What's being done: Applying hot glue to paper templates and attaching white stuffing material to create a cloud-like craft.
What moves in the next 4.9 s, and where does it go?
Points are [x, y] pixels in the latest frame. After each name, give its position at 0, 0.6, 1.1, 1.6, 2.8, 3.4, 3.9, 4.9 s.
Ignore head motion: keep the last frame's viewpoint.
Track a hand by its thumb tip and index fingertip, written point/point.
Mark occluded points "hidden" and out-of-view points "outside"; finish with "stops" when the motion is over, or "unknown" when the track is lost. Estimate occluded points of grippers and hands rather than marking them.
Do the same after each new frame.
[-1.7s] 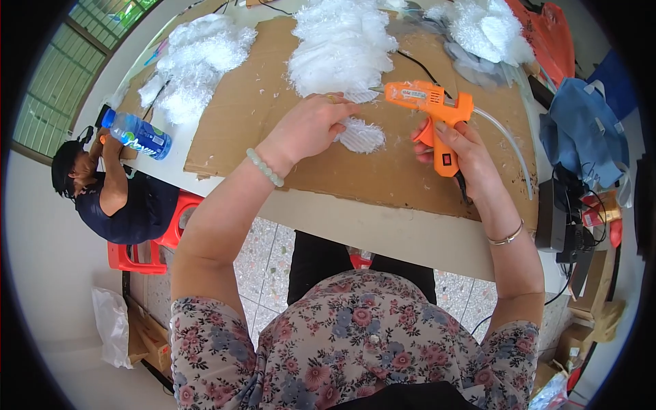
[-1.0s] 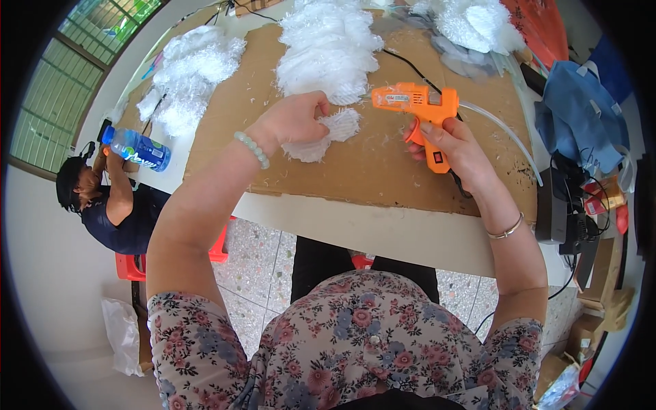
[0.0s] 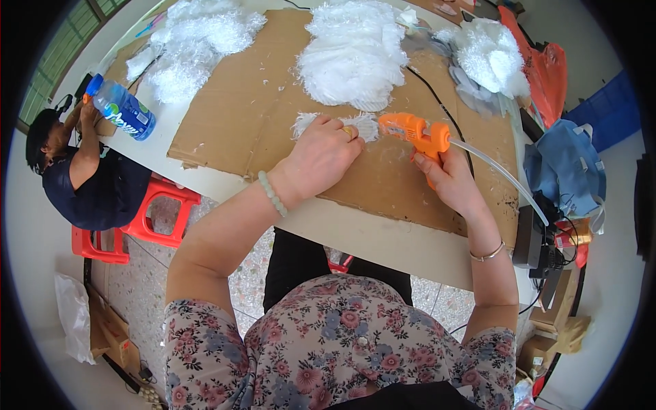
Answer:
orange hot glue gun: [422, 138] [415, 131] [421, 132] [419, 120] [413, 136] [406, 134] [424, 132] [438, 107]
left hand: [349, 151]/[354, 148] [354, 154]/[352, 154] [351, 155]/[350, 153] [351, 157]/[348, 155] [332, 137]/[347, 123] [330, 135]/[346, 121] [333, 132]/[343, 120] [342, 135]/[342, 134]
right hand: [420, 157]/[419, 154] [416, 151]/[420, 147] [426, 155]/[429, 148] [422, 141]/[429, 144] [417, 157]/[426, 162] [414, 154]/[420, 160] [428, 156]/[432, 156] [434, 114]/[424, 114]

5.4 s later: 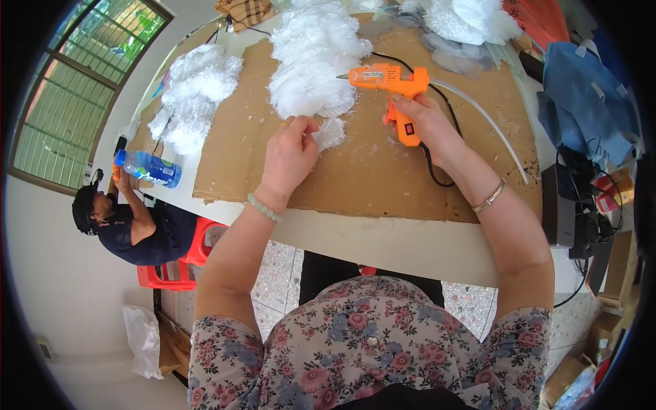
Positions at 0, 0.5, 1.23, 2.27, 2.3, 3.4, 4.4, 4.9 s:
white fluffy wing-shaped fabric piece: [320, 136] [314, 136] [305, 140] [316, 138] [317, 138] [319, 140] [310, 145] [313, 142]
left hand: [312, 138]/[312, 130] [326, 139]/[322, 138] [337, 131]/[330, 129] [321, 131]/[326, 123] [319, 130]/[324, 122] [314, 142]/[322, 134] [288, 155]/[284, 131] [291, 149]/[289, 132]

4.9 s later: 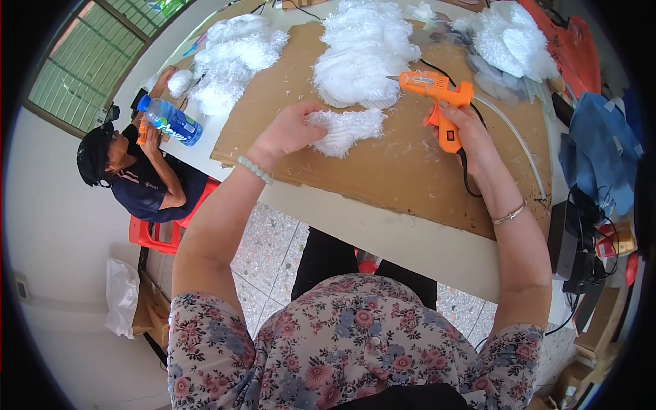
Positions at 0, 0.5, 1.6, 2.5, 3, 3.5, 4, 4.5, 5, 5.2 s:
orange hot glue gun: [443, 94] [441, 94] [446, 99] [445, 104] [485, 53] [482, 59] [460, 61] [416, 93] [414, 83] [448, 65]
white fluffy wing-shaped fabric piece: [345, 129] [345, 134] [251, 108] [221, 90] hidden hidden hidden hidden hidden hidden
left hand: [323, 131]/[323, 114] [315, 134]/[326, 117] [241, 128]/[227, 110] [211, 83]/[199, 75] [398, 145]/[406, 130] [449, 154]/[439, 129] [394, 163]/[393, 161] [400, 184]/[397, 184] [350, 214]/[360, 209] [379, 194]/[390, 192]
right hand: [443, 102]/[433, 103] [441, 103]/[432, 106] [449, 106]/[442, 109] [453, 114]/[443, 117] [502, 71]/[473, 68] [501, 75]/[465, 71] [483, 81]/[445, 79] [437, 103]/[404, 108] [434, 88]/[400, 89] [462, 76]/[428, 75]

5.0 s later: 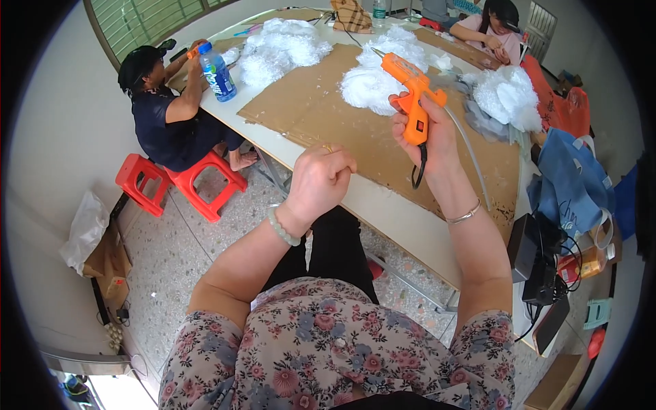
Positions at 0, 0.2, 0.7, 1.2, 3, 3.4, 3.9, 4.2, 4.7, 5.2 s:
orange hot glue gun: [413, 88] [439, 83] [420, 98] [408, 98] [455, 125] [452, 125] stops
white fluffy wing-shaped fabric piece: hidden hidden hidden hidden hidden hidden hidden hidden [389, 49] [339, 71]
left hand: [344, 166]/[353, 164] [369, 164]/[378, 165] [390, 142]/[391, 138] [380, 149]/[387, 149] [351, 70]/[350, 72] [366, 71]/[364, 66] [363, 83]/[362, 83] [371, 58]/[370, 55] [383, 41]/[384, 41] [334, 49]/[336, 48]
right hand: [425, 94]/[403, 91] [447, 91]/[425, 88] [429, 105]/[410, 104] [417, 111]/[400, 111] [455, 122]/[449, 122] [452, 124]/[445, 124] [450, 123]/[443, 123] [447, 123]/[441, 125] stops

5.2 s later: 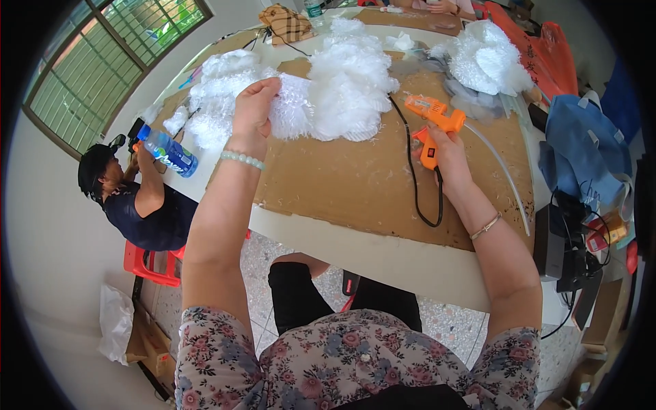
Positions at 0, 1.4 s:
orange hot glue gun: [434, 120] [397, 137]
white fluffy wing-shaped fabric piece: [290, 105] [354, 188]
left hand: [274, 82]/[276, 80] [329, 185]/[328, 171]
right hand: [429, 123]/[424, 125] [395, 148]/[387, 148]

